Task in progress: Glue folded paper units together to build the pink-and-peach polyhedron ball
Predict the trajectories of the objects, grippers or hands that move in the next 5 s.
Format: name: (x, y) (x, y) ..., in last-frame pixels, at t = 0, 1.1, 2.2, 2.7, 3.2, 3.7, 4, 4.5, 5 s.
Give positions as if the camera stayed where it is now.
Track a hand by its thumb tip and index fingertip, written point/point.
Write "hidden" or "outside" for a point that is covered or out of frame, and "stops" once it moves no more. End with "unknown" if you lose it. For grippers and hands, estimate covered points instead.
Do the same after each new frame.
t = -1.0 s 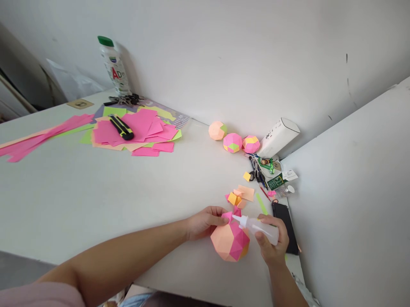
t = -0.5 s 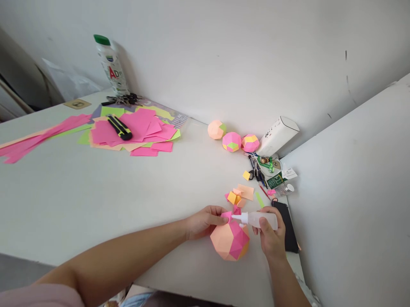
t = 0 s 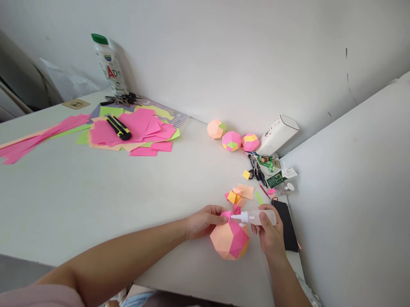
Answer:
large unfinished pink-and-peach paper ball: (230, 237) (230, 239) (229, 242) (229, 245) (229, 248) (229, 250) (229, 248) (228, 245) (228, 244)
small translucent glue bottle: (258, 218) (259, 209) stops
left hand: (231, 220)/(229, 220) (230, 223)/(228, 225) (229, 226)/(229, 225) (230, 229)/(230, 228) (230, 231)/(230, 230) (229, 232)/(229, 231) (230, 230)/(230, 230) stops
right hand: (261, 212)/(260, 211) (249, 207)/(256, 202) (239, 221)/(234, 218) (237, 233)/(235, 229) (236, 237)/(230, 232) (238, 245)/(235, 236) (236, 241)/(237, 234) (237, 235)/(236, 232) (237, 233)/(235, 233)

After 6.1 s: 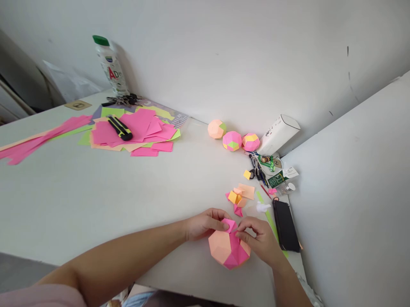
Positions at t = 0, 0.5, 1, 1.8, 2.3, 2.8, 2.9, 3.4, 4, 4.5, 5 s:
large unfinished pink-and-peach paper ball: (229, 246) (229, 246) (229, 249) (229, 255) (230, 256) (230, 259) (231, 259) (229, 244) (229, 242) (228, 246) (230, 247)
left hand: (231, 228)/(233, 228) (234, 227)/(233, 230) (233, 227)/(232, 233) (235, 237)/(231, 243) (234, 238)/(232, 242) (233, 242)/(228, 246) (233, 241)/(230, 246) (232, 234)/(226, 236) (232, 229)/(227, 233) (234, 238)/(229, 235) (233, 237)/(230, 235)
right hand: (236, 232)/(238, 236) (237, 233)/(239, 237) (236, 235)/(238, 239) (234, 238)/(237, 241) (236, 232)/(234, 230) (235, 234)/(236, 236) (235, 234)/(236, 235) (242, 220)/(236, 217) (240, 220)/(236, 223) (237, 228)/(236, 228) (238, 228)/(237, 228)

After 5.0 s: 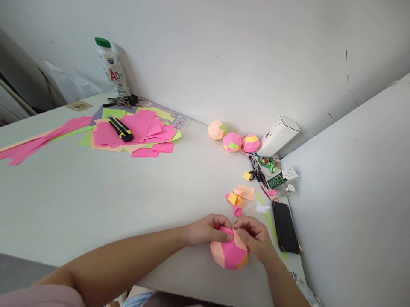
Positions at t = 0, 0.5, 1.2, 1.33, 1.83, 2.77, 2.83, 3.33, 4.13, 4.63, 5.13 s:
small translucent glue bottle: (258, 209) (258, 209) (258, 209) (258, 209) (255, 210) (264, 232) (263, 233) (263, 235) (264, 236) (270, 215) (255, 212)
left hand: (233, 239)/(230, 236) (232, 241)/(229, 238) (234, 236)/(227, 239) (234, 233)/(225, 238) (233, 247)/(227, 245) (232, 234)/(232, 236) (232, 234)/(232, 236) (232, 236)/(231, 238) stops
right hand: (238, 230)/(237, 229) (239, 229)/(237, 230) (270, 215)/(283, 206) (259, 213)/(273, 199) (247, 211)/(256, 200) (267, 241)/(263, 225) (265, 241)/(262, 225) (262, 239)/(262, 227) (265, 241)/(262, 227) (279, 213)/(270, 210) (248, 210)/(252, 203)

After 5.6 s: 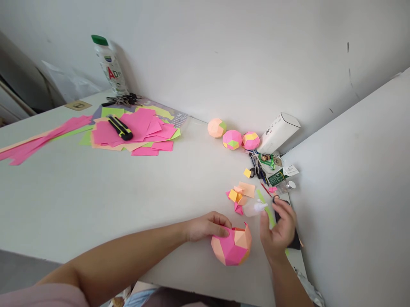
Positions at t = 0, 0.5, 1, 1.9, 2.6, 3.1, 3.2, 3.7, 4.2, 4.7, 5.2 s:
large unfinished pink-and-peach paper ball: (231, 246) (231, 255) (230, 259) (229, 255) (229, 255) (229, 256) (229, 256) (229, 253) (230, 251) (230, 254) (230, 256)
right hand: (261, 214)/(270, 207) (235, 235)/(234, 241) (236, 240)/(235, 240) (239, 241)/(233, 231) (238, 242)/(238, 234) (237, 243)/(238, 235) (237, 242)/(237, 235) (235, 237)/(234, 231) (237, 235)/(235, 230) (238, 238)/(238, 234) (236, 237)/(237, 234)

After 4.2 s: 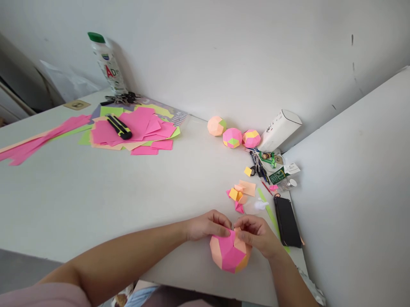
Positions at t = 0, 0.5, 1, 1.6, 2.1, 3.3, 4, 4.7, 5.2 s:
large unfinished pink-and-peach paper ball: (231, 250) (230, 253) (231, 255) (231, 256) (230, 256) (230, 257) (229, 258) (229, 258) (229, 251)
right hand: (238, 234)/(236, 228) (238, 236)/(239, 232) (237, 236)/(237, 233) (237, 238)/(237, 234) (236, 238)/(237, 235) (235, 239)/(236, 237) (236, 239)/(236, 237) (235, 238)/(233, 235) (238, 234)/(233, 230)

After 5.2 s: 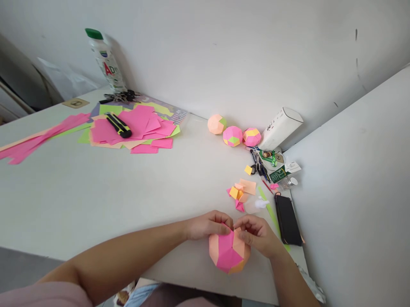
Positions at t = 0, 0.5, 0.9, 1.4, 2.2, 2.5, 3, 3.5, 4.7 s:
right hand: (239, 233)/(234, 229) (237, 230)/(232, 225) (237, 227)/(245, 236) (237, 226)/(243, 236) (235, 229)/(242, 238) (235, 230)/(242, 237) (235, 231)/(240, 238) stops

